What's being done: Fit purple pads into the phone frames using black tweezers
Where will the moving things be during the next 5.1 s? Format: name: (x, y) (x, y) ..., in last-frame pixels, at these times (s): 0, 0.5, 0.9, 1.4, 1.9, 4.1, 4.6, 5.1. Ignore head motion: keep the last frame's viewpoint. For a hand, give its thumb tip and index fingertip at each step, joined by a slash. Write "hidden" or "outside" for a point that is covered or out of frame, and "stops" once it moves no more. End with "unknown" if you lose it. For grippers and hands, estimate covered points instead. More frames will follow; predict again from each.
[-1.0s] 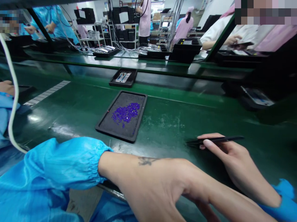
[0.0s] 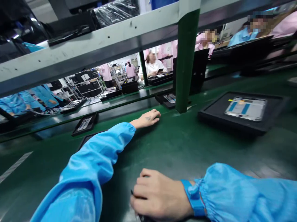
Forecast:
black tweezers: (137, 207) (139, 216) outside (138, 139) (137, 138) hidden hidden (139, 135)
black foam tray: (169, 99) (168, 101) (150, 112) (135, 186) (138, 197) (146, 198) stops
silver phone frame with blue strips: (170, 98) (169, 100) (149, 111) (130, 183) (126, 193) (118, 195) stops
left hand: (160, 120)/(160, 116) (170, 111)/(169, 106) (145, 122)/(143, 119) outside outside (80, 165)/(80, 168) (81, 167)/(80, 170) (81, 162)/(84, 165)
right hand: (137, 210)/(134, 202) (135, 211)/(143, 211) (137, 215)/(133, 209) (123, 147)/(116, 144) (129, 140)/(132, 139) unknown

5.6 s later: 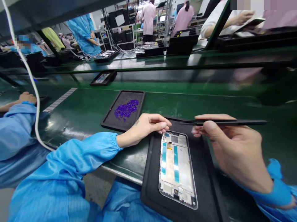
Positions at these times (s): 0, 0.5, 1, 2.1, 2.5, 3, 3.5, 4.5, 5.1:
black tweezers: (223, 122) (200, 127) (198, 126) (200, 125) (197, 127) (204, 121) (188, 122) (190, 124) (194, 124)
silver phone frame with blue strips: (177, 168) (177, 168) (177, 168) (177, 168) (177, 168) (177, 168) (173, 164) (179, 161) (180, 161)
left hand: (171, 125)/(170, 126) (169, 130)/(171, 128) (169, 130)/(171, 128) (167, 132)/(169, 134) (165, 132)/(168, 137) (171, 140)/(174, 139) (167, 201)/(183, 184) (176, 214)/(184, 176) (178, 211)/(184, 176)
right hand: (201, 119)/(197, 117) (185, 125)/(183, 124) (183, 125)/(182, 125) (184, 125)/(183, 124) (180, 128)/(178, 127) (186, 123)/(185, 121) (177, 123)/(177, 124) (177, 126)/(175, 127) (179, 125)/(177, 124)

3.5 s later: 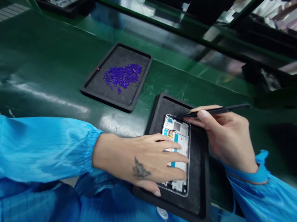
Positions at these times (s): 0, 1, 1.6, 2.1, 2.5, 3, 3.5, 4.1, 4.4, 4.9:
black tweezers: (214, 111) (214, 115) (221, 116) (213, 115) (212, 115) (214, 114) stops
silver phone frame with blue strips: (175, 154) (195, 160) stops
left hand: (163, 191)/(182, 174) outside/(194, 175) outside/(194, 175) (194, 221)/(194, 176) outside/(194, 175) (199, 221)/(194, 174) (197, 220)/(194, 174) outside/(193, 175) outside/(194, 175) outside/(195, 175)
right hand: (197, 110)/(194, 110) (193, 112)/(189, 113) (198, 113)/(194, 110) (194, 113)/(185, 114) (193, 113)/(184, 114) (195, 112)/(186, 114) stops

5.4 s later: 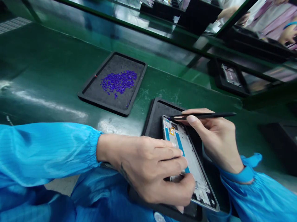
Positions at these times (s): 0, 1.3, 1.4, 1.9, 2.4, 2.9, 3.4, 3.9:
black tweezers: (202, 116) (202, 119) (204, 118) (221, 111) outside (249, 156) (230, 156) (255, 159)
black foam tray: (171, 157) (171, 157) (171, 157) (171, 157) (166, 113) (159, 53) (146, 48) (146, 48)
silver phone frame with blue strips: (187, 161) (186, 161) (182, 160) (165, 147) (153, 105) (155, 52) (147, 47) (147, 47)
black tray with phone frame: (229, 75) (229, 75) (229, 75) (229, 75) (229, 75) (229, 75) outside (296, 73)
left hand: outside/(186, 175) (186, 219)/(186, 176) (183, 213)/(181, 177) (167, 207)/(163, 182) (161, 143)/(154, 136) (160, 66)/(161, 60) (211, 80)/(216, 72) (207, 80)/(207, 75)
right hand: (186, 114)/(180, 118) (186, 117)/(180, 117) (187, 116)/(182, 117) (206, 107)/(199, 106) (290, 125)/(262, 120) (243, 153)/(219, 147) (224, 153)/(208, 149) (245, 157)/(226, 149)

